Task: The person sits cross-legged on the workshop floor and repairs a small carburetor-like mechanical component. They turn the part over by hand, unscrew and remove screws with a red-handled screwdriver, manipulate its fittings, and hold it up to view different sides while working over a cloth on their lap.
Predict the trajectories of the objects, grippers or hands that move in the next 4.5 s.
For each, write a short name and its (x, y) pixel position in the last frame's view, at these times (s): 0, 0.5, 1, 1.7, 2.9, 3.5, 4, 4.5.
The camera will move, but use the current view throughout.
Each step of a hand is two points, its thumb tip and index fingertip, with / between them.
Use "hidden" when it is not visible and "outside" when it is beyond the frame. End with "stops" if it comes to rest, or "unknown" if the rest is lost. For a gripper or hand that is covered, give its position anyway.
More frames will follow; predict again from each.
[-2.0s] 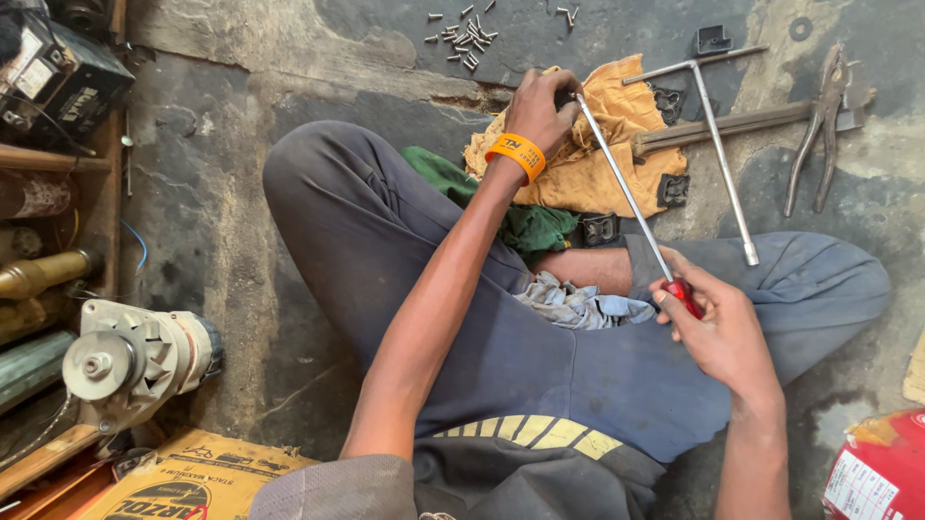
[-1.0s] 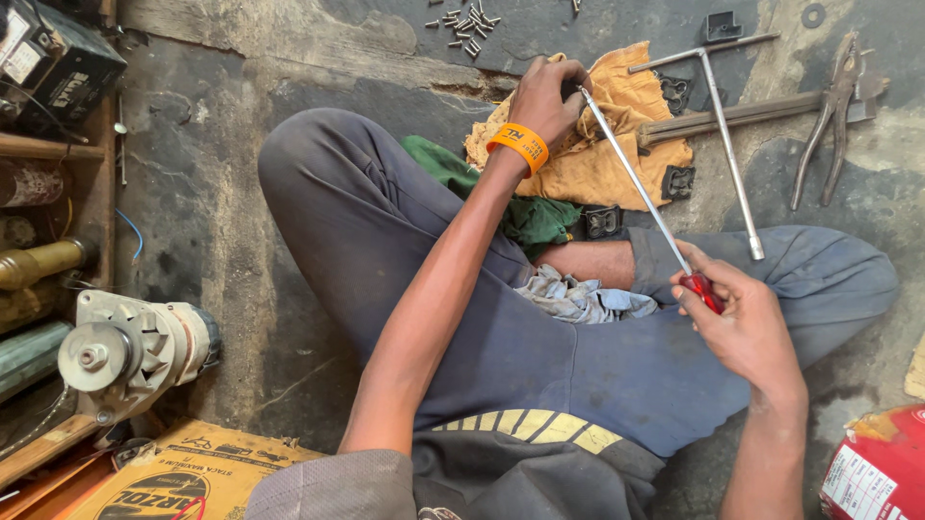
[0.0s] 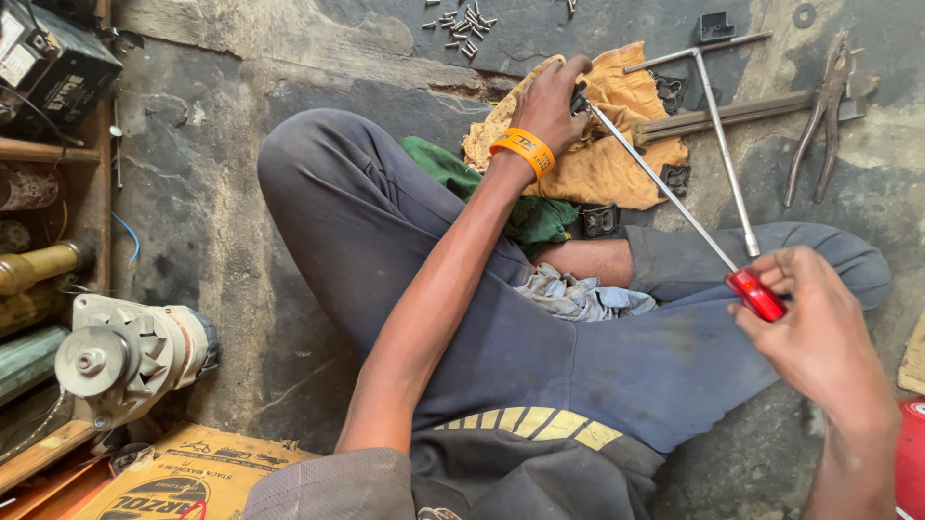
red-handled screwdriver: (688, 215) (705, 245) (690, 252) (689, 245) (674, 232) (659, 244) (654, 243) (670, 239)
left hand: (580, 109)/(581, 74) (577, 117)/(580, 89) (580, 124)/(587, 94) (576, 120)/(580, 90) (582, 118)/(584, 86) (581, 119)/(580, 89) stops
right hand: (729, 303)/(758, 263) (765, 300)/(764, 290) (760, 320)/(736, 301) (740, 328)/(753, 304) (670, 266)/(680, 249) (671, 263)/(676, 253) (669, 270)/(671, 265) (680, 265)/(675, 263)

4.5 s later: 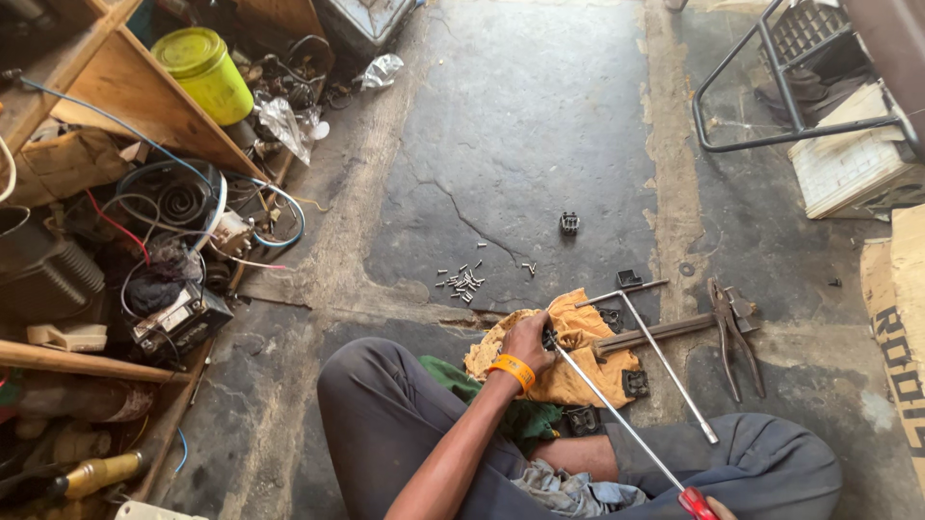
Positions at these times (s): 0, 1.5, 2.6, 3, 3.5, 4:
red-handled screwdriver: (645, 446) (653, 493) (658, 479) (657, 500) (651, 474) (647, 506)
small black mechanical component: (549, 337) (555, 356) (559, 363) stops
left hand: (556, 351)/(547, 330) (559, 365)/(553, 342) (568, 373)/(555, 349) stops
right hand: (658, 470)/(658, 471) outside outside outside outside outside

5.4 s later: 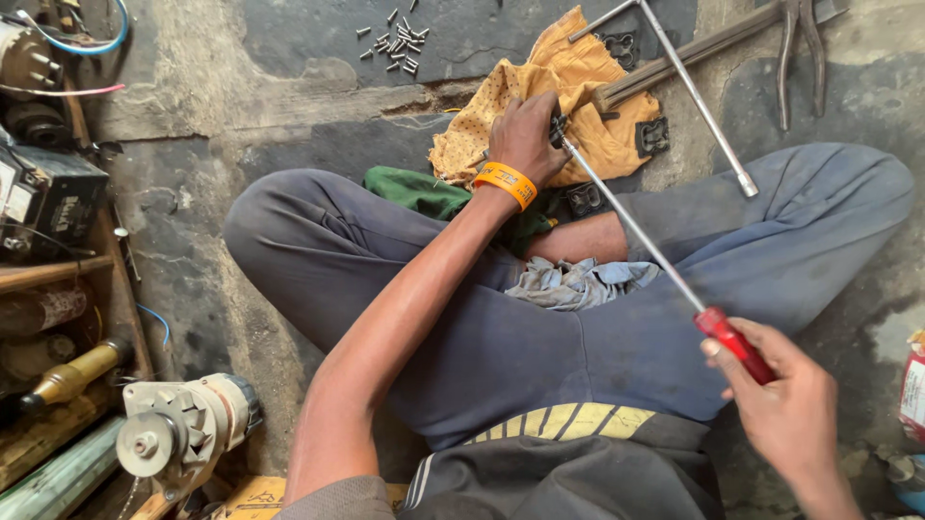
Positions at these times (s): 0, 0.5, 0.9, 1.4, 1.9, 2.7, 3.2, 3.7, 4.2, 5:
red-handled screwdriver: (665, 263) (666, 252) (662, 273) (653, 255) (660, 278) (679, 209) (686, 233) (693, 255) (687, 212) (682, 221)
small black mechanical component: (556, 129) (559, 115) (562, 124) (557, 121) (571, 129) (555, 96) (555, 99) (563, 117) (559, 98) (560, 77)
left hand: (567, 139)/(552, 116) (573, 129)/(553, 101) (573, 134)/(560, 108) (567, 130)/(552, 108) (585, 146)/(570, 115) (575, 106)/(545, 84) (573, 106)/(543, 82) (574, 128)/(554, 102) (562, 103)/(546, 78) (572, 89)/(558, 58)
right hand: (713, 347)/(725, 321) (726, 326)/(712, 298) (727, 339)/(689, 353) (698, 329)/(713, 300) (733, 345)/(691, 355) (737, 295)/(739, 246) (765, 298)/(725, 284) (741, 359)/(759, 307) (753, 296)/(756, 248) (769, 275)/(709, 283)

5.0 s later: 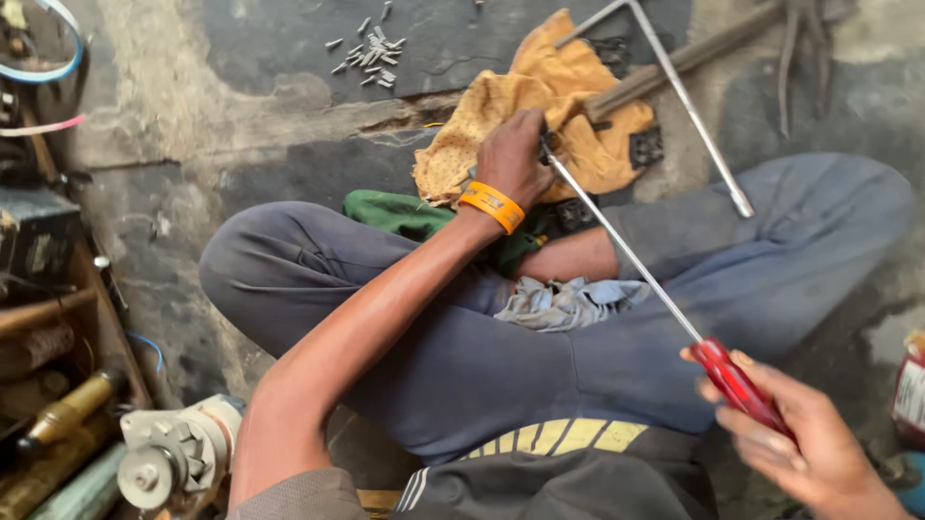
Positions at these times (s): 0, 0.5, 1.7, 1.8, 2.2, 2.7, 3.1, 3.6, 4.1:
red-handled screwdriver: (666, 299) (656, 301) (637, 285) (642, 284) (681, 319) (667, 357) (663, 348) (659, 344) (664, 328)
small black mechanical component: (545, 146) (532, 158) (519, 145) (521, 143) (529, 181) (534, 183) (537, 180) (536, 180) (501, 159)
left hand: (558, 156)/(542, 128) (547, 165)/(532, 141) (536, 146)/(521, 124) (546, 147)/(519, 128) (540, 211)/(520, 147) (536, 214)/(520, 143) (537, 207)/(521, 141) (532, 210)/(517, 143) (505, 187)/(476, 134)
right hand: (746, 363)/(690, 362) (715, 393)/(718, 336) (703, 364)/(686, 330) (709, 359)/(692, 324) (735, 411)/(729, 369) (722, 435)/(736, 396) (717, 425)/(734, 386) (712, 423)/(727, 382) (736, 402)/(747, 361)

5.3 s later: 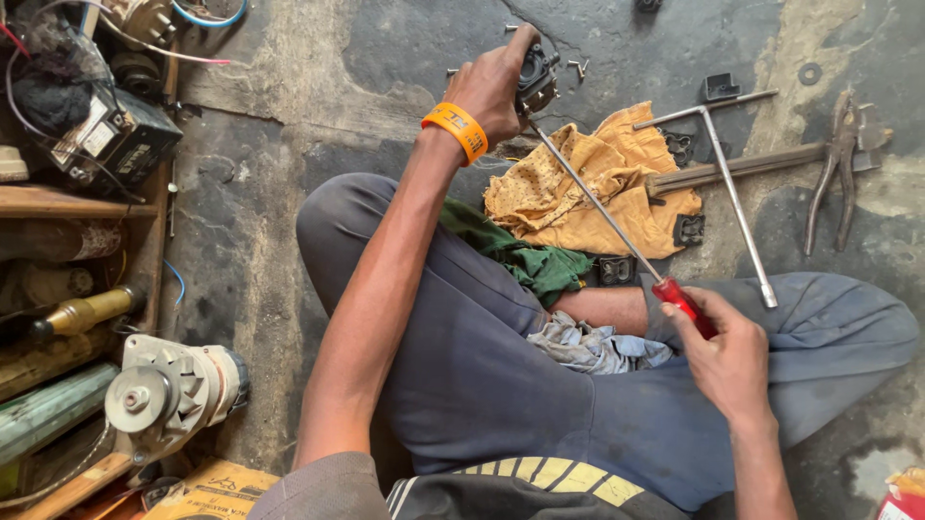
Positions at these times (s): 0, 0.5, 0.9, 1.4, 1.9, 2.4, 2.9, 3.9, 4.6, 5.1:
red-handled screwdriver: (622, 233) (628, 249) (624, 260) (640, 285) (642, 288) (646, 304) (627, 286) (631, 303) (605, 238) (630, 276)
small black mechanical component: (535, 79) (539, 79) (539, 79) (543, 77) (539, 93) (542, 100) (529, 93) (533, 111) (487, 67) (525, 79)
left hand: (511, 105)/(527, 46) (526, 109)/(531, 43) (531, 106)/(536, 39) (546, 109)/(545, 44) (538, 125)/(537, 58) (545, 134)/(541, 69) (530, 126)/(522, 58) (519, 135)/(528, 73) (487, 97)/(471, 26) (525, 103)/(524, 43)
right hand: (672, 310)/(685, 294) (674, 334)/(689, 316) (653, 359)/(674, 339) (703, 357)/(656, 353) (684, 380)/(716, 360) (713, 367)/(659, 371) (667, 381)/(687, 349) (675, 386)/(680, 354) (653, 327)/(679, 301) (699, 338)/(649, 325)

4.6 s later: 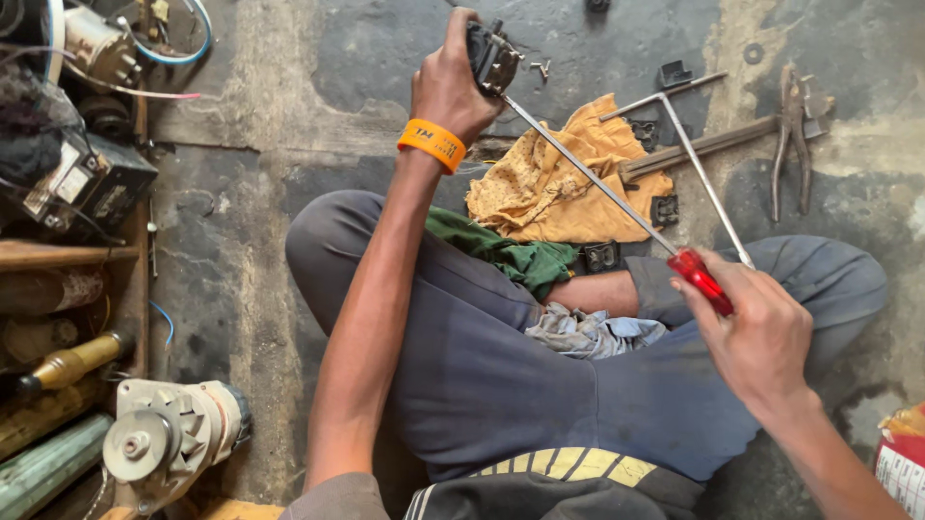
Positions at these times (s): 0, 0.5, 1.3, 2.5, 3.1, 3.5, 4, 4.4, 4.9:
red-handled screwdriver: (624, 207) (650, 242) (644, 255) (665, 259) (653, 280) (655, 257) (653, 292) (651, 279) (647, 284)
small black mechanical component: (493, 61) (529, 69) (535, 109) (547, 142) (544, 155) (543, 151) (544, 154) (537, 160) (547, 150)
left hand: (493, 90)/(476, 23) (530, 92)/(527, 34) (528, 141)/(524, 78) (545, 171)/(537, 119) (538, 183)/(543, 117) (533, 178)/(535, 124) (535, 182)/(541, 114) (528, 187)/(535, 117) (537, 177)/(541, 113)
right hand: (682, 283)/(703, 255) (724, 288)/(673, 285) (681, 305)/(691, 275) (731, 312)/(717, 306) (703, 348)/(705, 327) (719, 322)/(710, 286) (717, 327)/(681, 331) (706, 343)/(708, 307) (694, 338)/(678, 324)

